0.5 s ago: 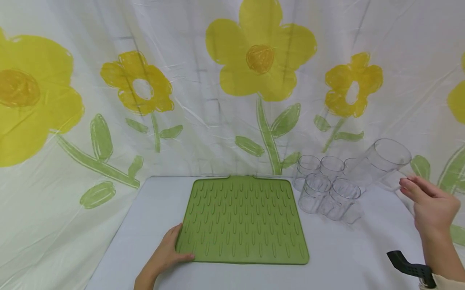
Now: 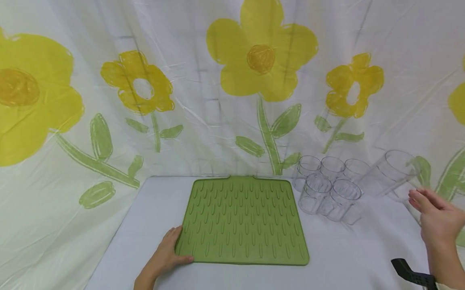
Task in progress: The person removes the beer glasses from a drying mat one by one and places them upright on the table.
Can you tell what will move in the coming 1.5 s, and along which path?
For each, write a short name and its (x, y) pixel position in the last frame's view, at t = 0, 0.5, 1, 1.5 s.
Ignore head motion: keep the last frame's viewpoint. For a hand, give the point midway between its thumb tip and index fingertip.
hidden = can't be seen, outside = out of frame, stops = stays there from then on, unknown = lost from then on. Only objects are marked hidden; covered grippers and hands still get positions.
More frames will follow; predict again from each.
clear glass beer mug: (389, 174) (389, 184) (389, 194) (373, 204)
right hand: (414, 185) (410, 198) (412, 207) (394, 218)

